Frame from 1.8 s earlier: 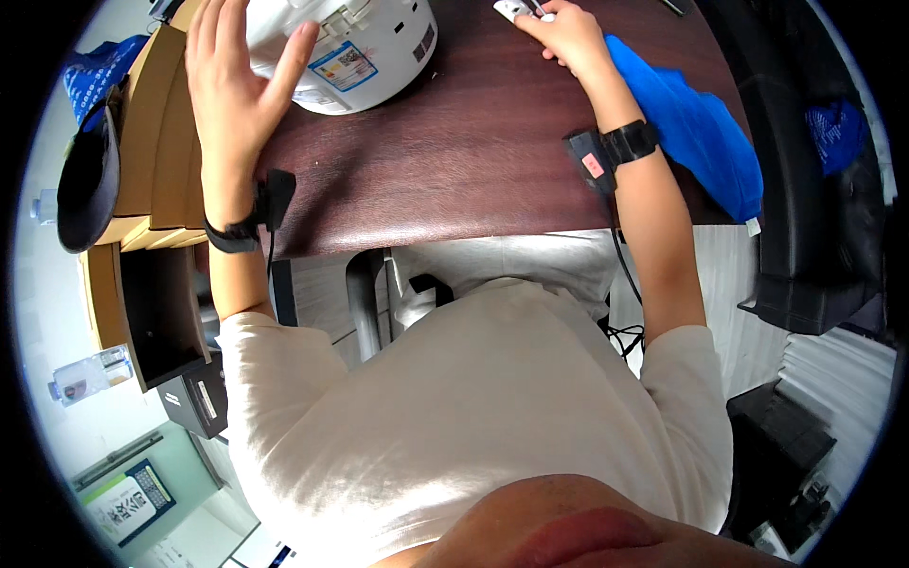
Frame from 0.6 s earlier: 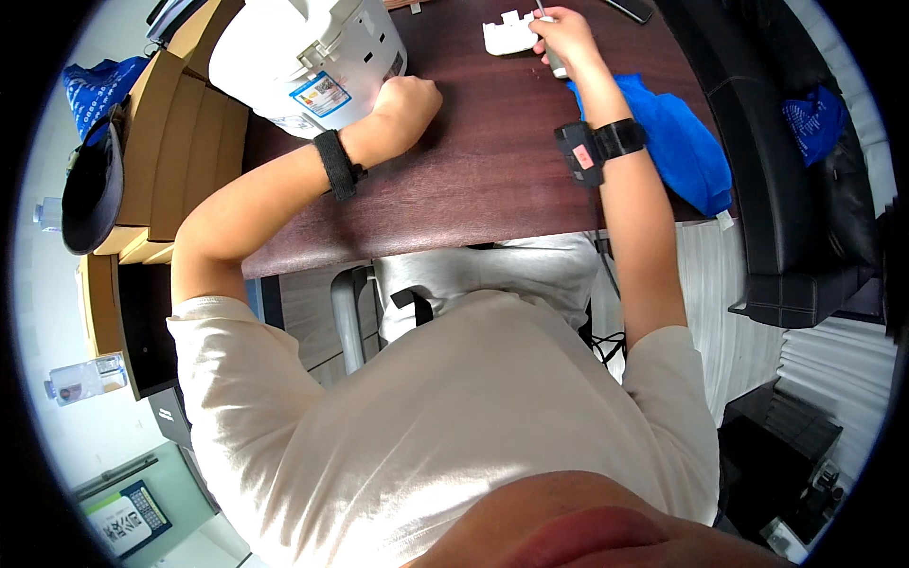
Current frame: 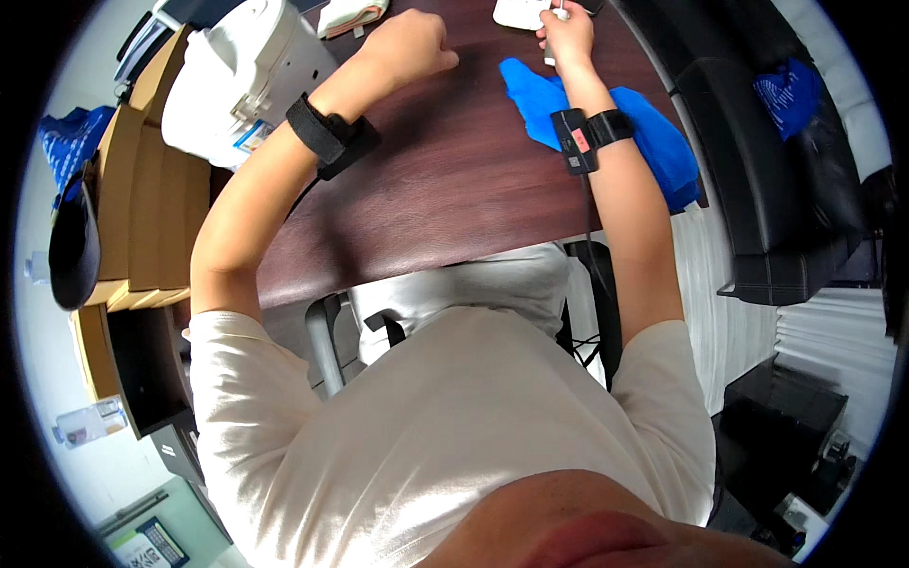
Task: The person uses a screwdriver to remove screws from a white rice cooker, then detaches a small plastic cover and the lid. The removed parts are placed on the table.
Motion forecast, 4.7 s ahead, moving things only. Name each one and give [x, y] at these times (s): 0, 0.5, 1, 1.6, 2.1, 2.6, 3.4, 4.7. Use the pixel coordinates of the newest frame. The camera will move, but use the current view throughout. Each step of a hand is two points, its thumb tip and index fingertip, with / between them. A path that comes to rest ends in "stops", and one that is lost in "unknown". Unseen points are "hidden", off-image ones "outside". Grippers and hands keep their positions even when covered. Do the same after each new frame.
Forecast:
white rice cooker body: [270, 97] [270, 97] [270, 97] [270, 97] [270, 97] [270, 97] [267, 123] [295, 99]
round white rice cooker lid: [220, 78] [220, 78] [220, 78] [220, 78] [220, 78] [220, 78] [229, 78] [268, 46]
small white plastic cover: [518, 13] [503, 24] [516, 25] [508, 23] [504, 8] stops
gray and white screwdriver: [554, 28] [532, 18] [554, 31] [552, 31] [551, 27] [544, 25] [448, 75] [459, 72]
left hand: [448, 55]/[433, 48] [467, 46]/[448, 45] [503, 24]/[495, 22] [500, 33]/[483, 9] [495, 19]/outside [296, 90]/[277, 48] [248, 13]/[221, 44] [235, 32]/[214, 60]
right hand: [537, 12]/[546, 5] [514, 17]/[527, 14] [544, 11]/[543, 15] [549, 11]/[544, 15] [542, 10]/[541, 13] [533, 12]/[543, 5] [440, 92]/[433, 54] [453, 84]/[445, 49]

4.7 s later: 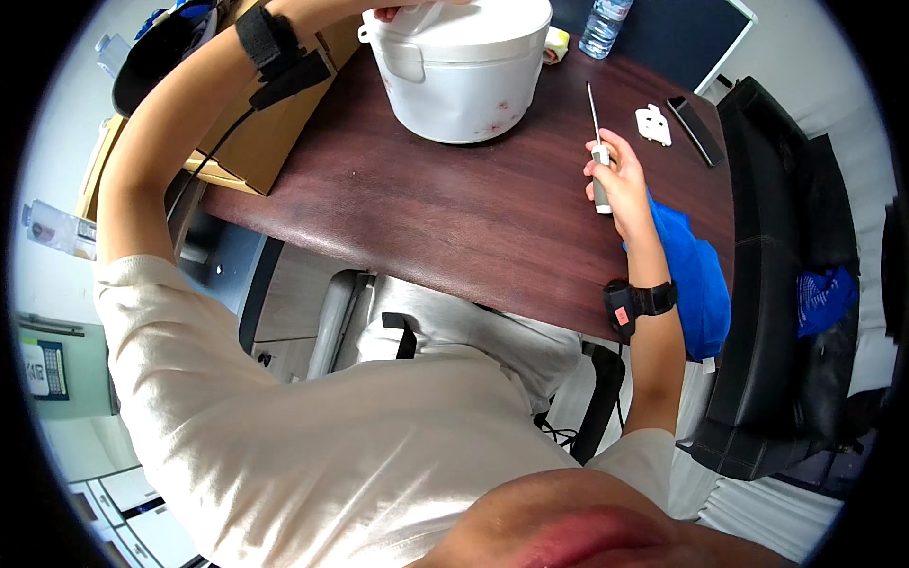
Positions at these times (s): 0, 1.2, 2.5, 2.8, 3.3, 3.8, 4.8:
white rice cooker body: [459, 85] [475, 91] [428, 129] [435, 159] [448, 106] stops
round white rice cooker lid: [466, 23] [544, 2] [416, 37] [408, 77] [435, 52] stops
gray and white screwdriver: [599, 156] [602, 156] [588, 174] [583, 196] [589, 202] [585, 188] [554, 177]
left hand: outside outside [408, 1]/outside [411, 20]/[430, 12] [427, 200]/[439, 71] [405, 147]/[415, 41] [450, 96]/[450, 12]
right hand: [590, 164]/[597, 130] [590, 165]/[598, 129] [577, 183]/[583, 163] [566, 201]/[573, 186] [574, 208]/[589, 207] [563, 198]/[583, 193] [527, 182]/[543, 183]

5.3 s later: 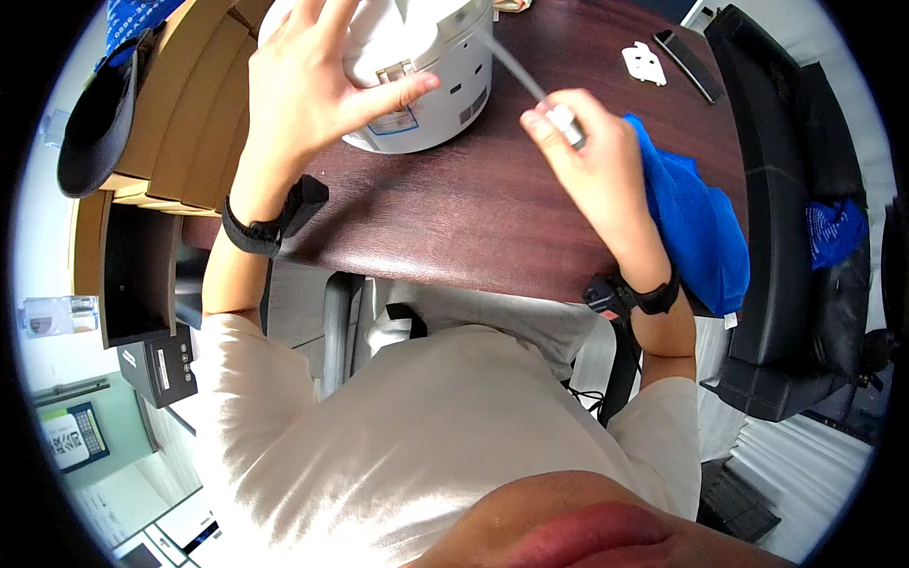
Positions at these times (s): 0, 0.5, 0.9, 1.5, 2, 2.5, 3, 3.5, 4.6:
white rice cooker body: [426, 88] [426, 88] [426, 88] [426, 88] [426, 88] [426, 88] [426, 88] [426, 88] [400, 119]
round white rice cooker lid: [395, 26] [395, 26] [395, 26] [395, 26] [395, 26] [395, 26] [395, 26] [395, 26] [401, 46]
gray and white screwdriver: [557, 115] [543, 127] [521, 135] [529, 131] [546, 99] [535, 139] [522, 107] [524, 109] [569, 200]
left hand: [423, 70]/outside [400, 70]/outside [395, 69]/outside [397, 69]/outside [389, 70]/outside outside outside outside outside
right hand: [527, 121]/[548, 117] [518, 131]/[536, 122] [491, 139]/[507, 131] [493, 136]/[510, 142] [516, 121]/[519, 108] [546, 130]/[529, 106] [513, 111]/[548, 156] [514, 117]/[551, 152] [562, 182]/[555, 214]

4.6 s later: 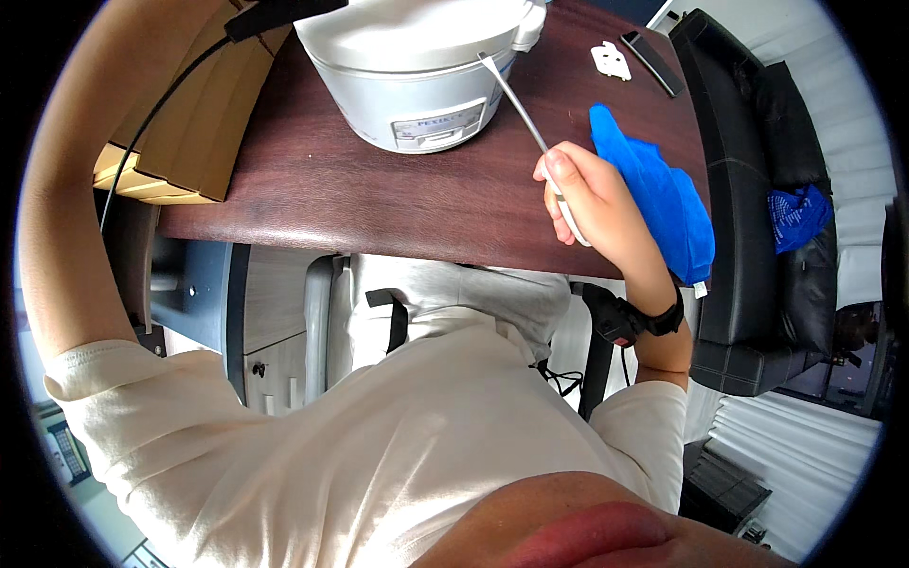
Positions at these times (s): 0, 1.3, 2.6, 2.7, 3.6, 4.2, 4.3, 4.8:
white rice cooker body: [415, 88] [418, 85] [423, 90] [419, 95] [427, 90] [422, 62] stops
round white rice cooker lid: [412, 28] [413, 14] [426, 18] [425, 18] [444, 14] outside outside outside
gray and white screwdriver: [554, 170] [476, 133] [548, 144] [549, 143] [549, 124] [533, 125] [536, 125] [586, 108]
left hand: outside outside [431, 3]/outside [431, 4]/outside outside outside outside outside
right hand: [548, 153]/[540, 185] [473, 134]/[475, 165] [544, 142]/[549, 193] [546, 142]/[550, 194] [547, 123]/[545, 174] [533, 125]/[523, 168] [537, 125]/[529, 168] [562, 94]/[562, 121]

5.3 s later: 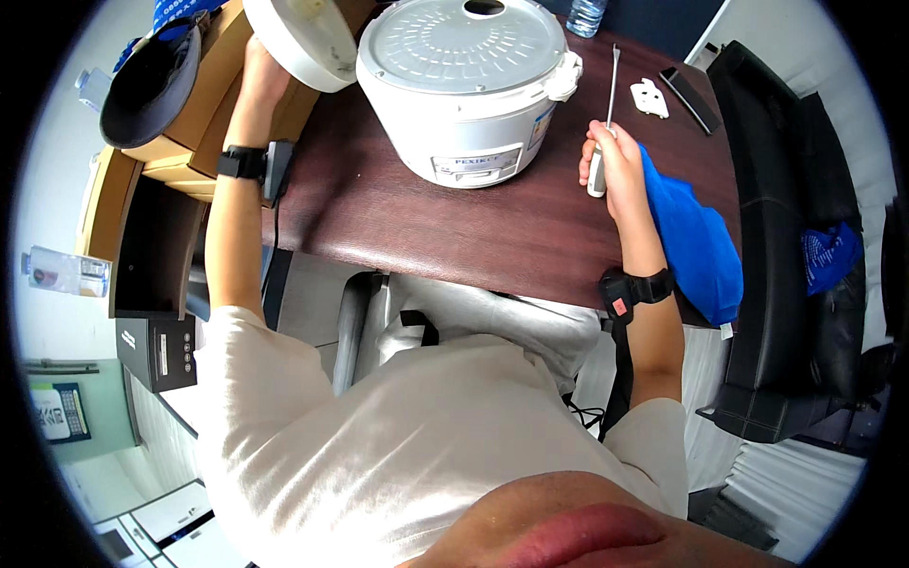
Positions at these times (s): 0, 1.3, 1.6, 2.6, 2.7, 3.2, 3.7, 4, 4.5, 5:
white rice cooker body: [463, 94] [463, 94] [460, 84] [391, 26] stops
round white rice cooker lid: [304, 35] [333, 73] [315, 76] [276, 107] [291, 110] [518, 197] [525, 204] [524, 202] [519, 194] [487, 101]
gray and white screwdriver: [605, 135] [525, 171] [526, 132] [480, 75] [521, 86] [639, 173] [611, 159] [616, 154] [618, 146] [611, 119]
left hand: [275, 15]/[294, 10] [294, 53]/[317, 51] [258, 79]/[274, 63] [198, 145]/[216, 112] [205, 145]/[228, 111] [469, 125]/[501, 150] [476, 136]/[505, 162] [477, 136]/[508, 161] [472, 133]/[507, 142] [432, 88]/[468, 32]
right hand: [592, 121]/[590, 137] [501, 177]/[519, 173] [489, 130]/[507, 135] [445, 73]/[457, 79] [495, 86]/[498, 81] [635, 188]/[633, 156] [607, 176]/[609, 153] [611, 171]/[612, 147] [621, 161]/[617, 140] [606, 139]/[613, 105]

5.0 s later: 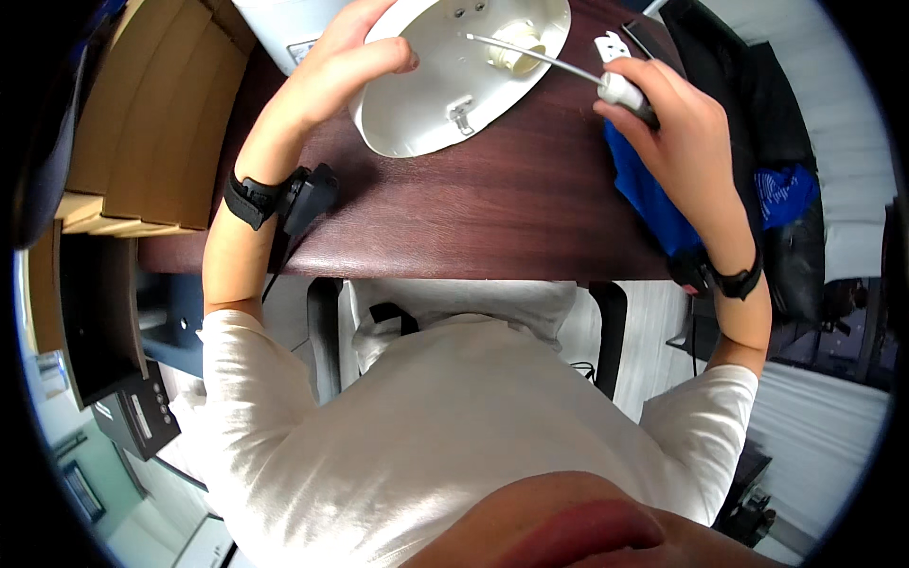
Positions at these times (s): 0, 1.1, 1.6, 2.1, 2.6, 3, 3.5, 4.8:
round white rice cooker lid: [457, 68] [494, 62] [493, 65] stops
gray and white screwdriver: [611, 88] [611, 104] [567, 129] [557, 144] [574, 116] [565, 140] [643, 75] [549, 151]
left hand: [390, 58]/outside [455, 45]/outside [456, 47]/outside [469, 50]/outside [470, 55]/outside [464, 51]/outside [471, 59]/outside [464, 55]/outside
right hand: [603, 110]/[613, 73] [596, 116]/[618, 90] [552, 140]/[557, 140] [539, 149]/[535, 173] [550, 130]/[582, 134] [566, 128]/[543, 145] [631, 86]/[642, 56] [572, 138]/[519, 154]

